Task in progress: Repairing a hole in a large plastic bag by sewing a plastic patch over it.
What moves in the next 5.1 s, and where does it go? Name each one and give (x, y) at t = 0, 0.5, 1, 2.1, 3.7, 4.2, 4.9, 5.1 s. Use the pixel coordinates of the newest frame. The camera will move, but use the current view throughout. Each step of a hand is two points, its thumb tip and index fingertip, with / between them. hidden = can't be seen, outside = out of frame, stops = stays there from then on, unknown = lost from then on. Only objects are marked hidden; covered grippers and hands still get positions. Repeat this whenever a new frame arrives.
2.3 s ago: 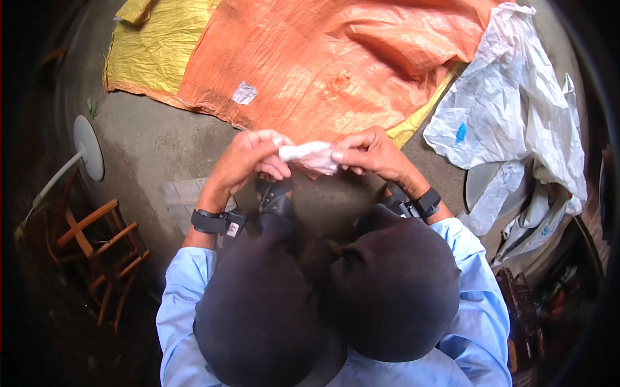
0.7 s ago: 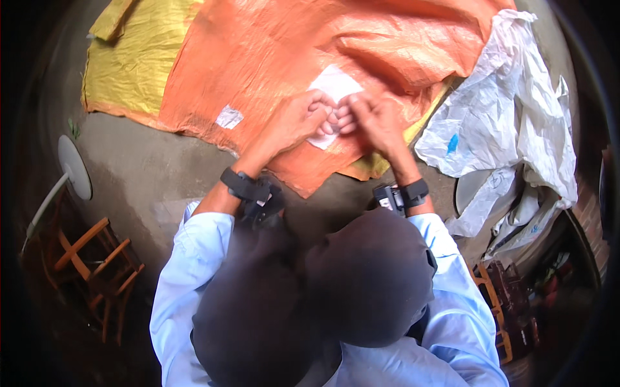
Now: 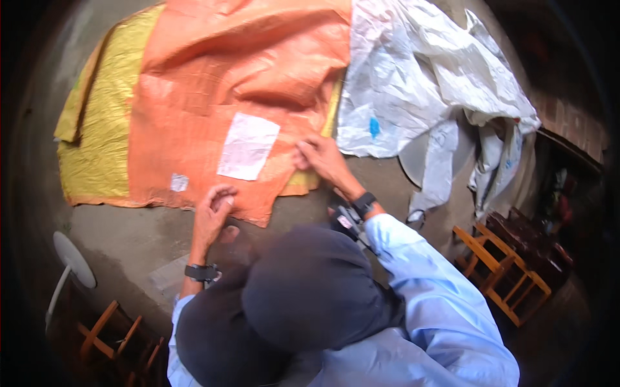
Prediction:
orange woven plastic bag: (237, 97) (237, 97) (237, 97) (237, 97) (227, 98) (200, 116) (208, 93) (210, 94)
square wooden board: (174, 279) (174, 279) (174, 279) (191, 286) (186, 287) (181, 271) (179, 267) (178, 272)
left hand: (230, 199)/(230, 188) (217, 212)/(215, 206) (213, 251)/(216, 242) (190, 271)/(197, 281) (199, 325)/(198, 315) (197, 321)/(190, 308) (176, 318)/(172, 306) (170, 320)/(167, 307)
right hand: (298, 141)/(293, 146) (334, 174)/(331, 180) (370, 176)/(368, 181) (276, 130)/(288, 132) (249, 203)/(248, 198) (236, 171)/(240, 174) (237, 153)/(242, 156) (237, 148)/(241, 152)

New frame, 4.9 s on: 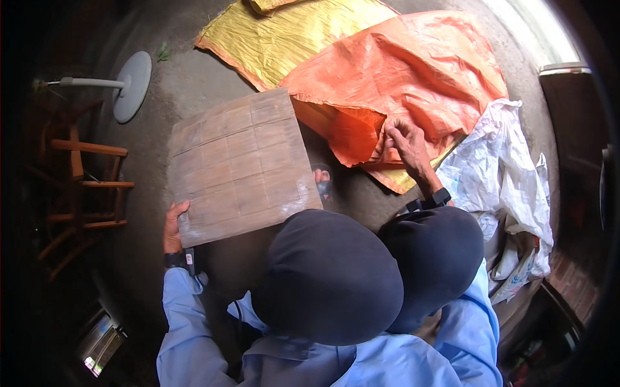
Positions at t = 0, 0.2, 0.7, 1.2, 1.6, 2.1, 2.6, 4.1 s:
orange woven plastic bag: (402, 82) (403, 84) (397, 84) (412, 82) (414, 95) (433, 93) (464, 78) (550, 355)
square wooden board: (242, 166) (240, 168) (243, 169) (295, 147) (286, 148) (313, 145) (328, 68) outside
left hand: (185, 203)/(190, 192) (181, 198)/(186, 187) (184, 189)/(192, 183) (229, 158)/(238, 152) (237, 163)/(243, 154) (278, 164)/(284, 154) (327, 95)/(336, 79) (293, 335)/(343, 299)
right hand: (385, 127)/(383, 132) (388, 124)/(385, 129) (379, 130)/(378, 136) (379, 167)/(380, 168) (375, 166)/(376, 170) (385, 146)/(385, 149) (418, 115)/(420, 109) (397, 375)/outside

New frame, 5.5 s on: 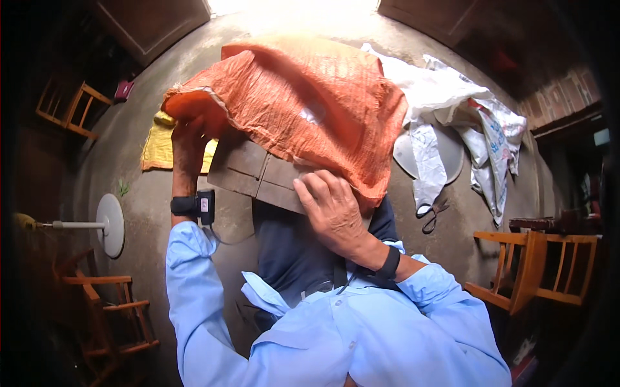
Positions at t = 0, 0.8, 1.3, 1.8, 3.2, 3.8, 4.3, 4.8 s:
orange woven plastic bag: (305, 106) (288, 76) (281, 156) (274, 206) (299, 190) (294, 192) stops
square wooden board: (257, 174) (395, 1) (288, 237) (288, 157) hidden hidden hidden hidden
left hand: (195, 120)/(196, 111) (146, 166)/(150, 149) (203, 242)/(192, 214) (106, 156)/(120, 138) (244, 234)/(232, 208) (235, 241)/(218, 216) (220, 234)/(208, 218) (219, 229)/(216, 219)
right hand: (310, 206)/(299, 180) (466, 79)/(467, 62) (356, 198)/(345, 189) (382, 155)/(379, 151) (403, 231)/(405, 224) (422, 208)/(422, 204) (369, 146)/(367, 158) (388, 159)/(375, 174)

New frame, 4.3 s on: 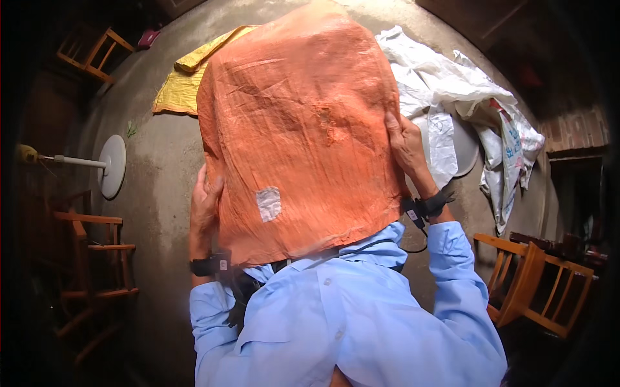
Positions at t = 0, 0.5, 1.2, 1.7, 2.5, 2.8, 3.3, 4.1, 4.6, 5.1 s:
orange woven plastic bag: (300, 140) (302, 145) (304, 132) (308, 124) (323, 122) (309, 125) (315, 129) (311, 120) (307, 115) (295, 119)
left hand: (219, 174)/(210, 159) (219, 173)/(218, 163) (322, 155)/(330, 96) (316, 169)/(318, 115) (333, 140)/(342, 90) (322, 143)/(326, 96) (328, 140)/(331, 94) (322, 144)/(330, 104) (319, 149)/(324, 110) (318, 193)/(323, 159)
right hand: (387, 112)/(383, 125) (405, 129)/(389, 143) (399, 135)/(394, 139) (332, 100)/(327, 68) (435, 195)/(434, 194) (401, 195)/(403, 195) (382, 203)/(388, 202) (381, 214)/(388, 210) (382, 191)/(387, 189) (367, 129)/(370, 123)

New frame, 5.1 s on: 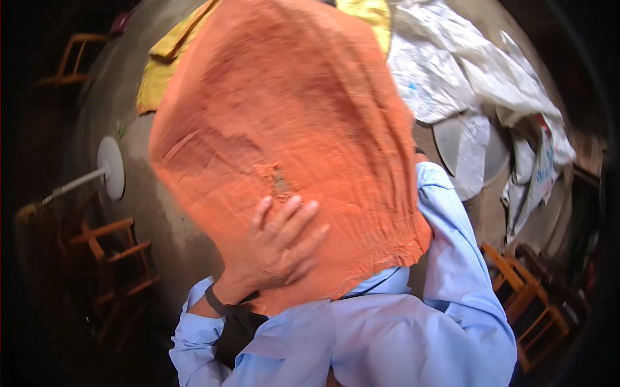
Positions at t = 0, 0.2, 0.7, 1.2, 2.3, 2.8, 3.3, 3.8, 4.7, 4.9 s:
white plastic patch: hidden hidden (481, 278) (314, 196) (314, 197) (351, 252) (332, 286) (314, 216) (298, 212) (299, 209)
orange woven plastic bag: (286, 150) (289, 155) (281, 169) (279, 155) stops
left hand: (315, 261)/(320, 227) (308, 263)/(317, 242) (274, 236)/(267, 206) (277, 202)/(265, 165) (266, 191)/(265, 187) (324, 301)/(330, 297) (283, 276)/(287, 273) (270, 203)/(260, 186) (256, 193)/(249, 186) (256, 191)/(255, 185)
right hand: (382, 113)/(386, 107) (396, 99)/(397, 99) (516, 308)/(503, 289) (335, 161)/(349, 171) (339, 164)/(336, 152) (399, 267)/(399, 259) (365, 254)/(366, 243) (333, 173)/(336, 162) (332, 169)/(316, 162) (331, 168)/(314, 157)

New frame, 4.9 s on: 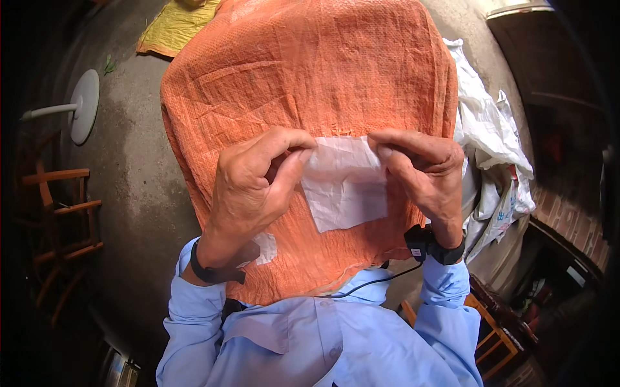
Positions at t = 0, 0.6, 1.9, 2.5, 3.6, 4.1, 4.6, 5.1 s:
white plastic patch: (345, 182) (343, 185) (345, 178) (346, 172) (344, 170) (344, 188) (349, 217) (335, 178)
left hand: (304, 152)/(308, 145) (307, 158)/(308, 147) (295, 141)/(293, 139) (297, 135)/(288, 138) (303, 137)/(298, 103) (305, 163)/(300, 151) (301, 233)/(304, 226) (294, 144)/(291, 140)
right hand: (384, 153)/(373, 139) (380, 157)/(377, 138) (377, 133)/(379, 128) (373, 124)/(377, 120) (377, 125)/(383, 93) (383, 149)/(381, 131) (390, 213)/(389, 208) (375, 137)/(376, 129)

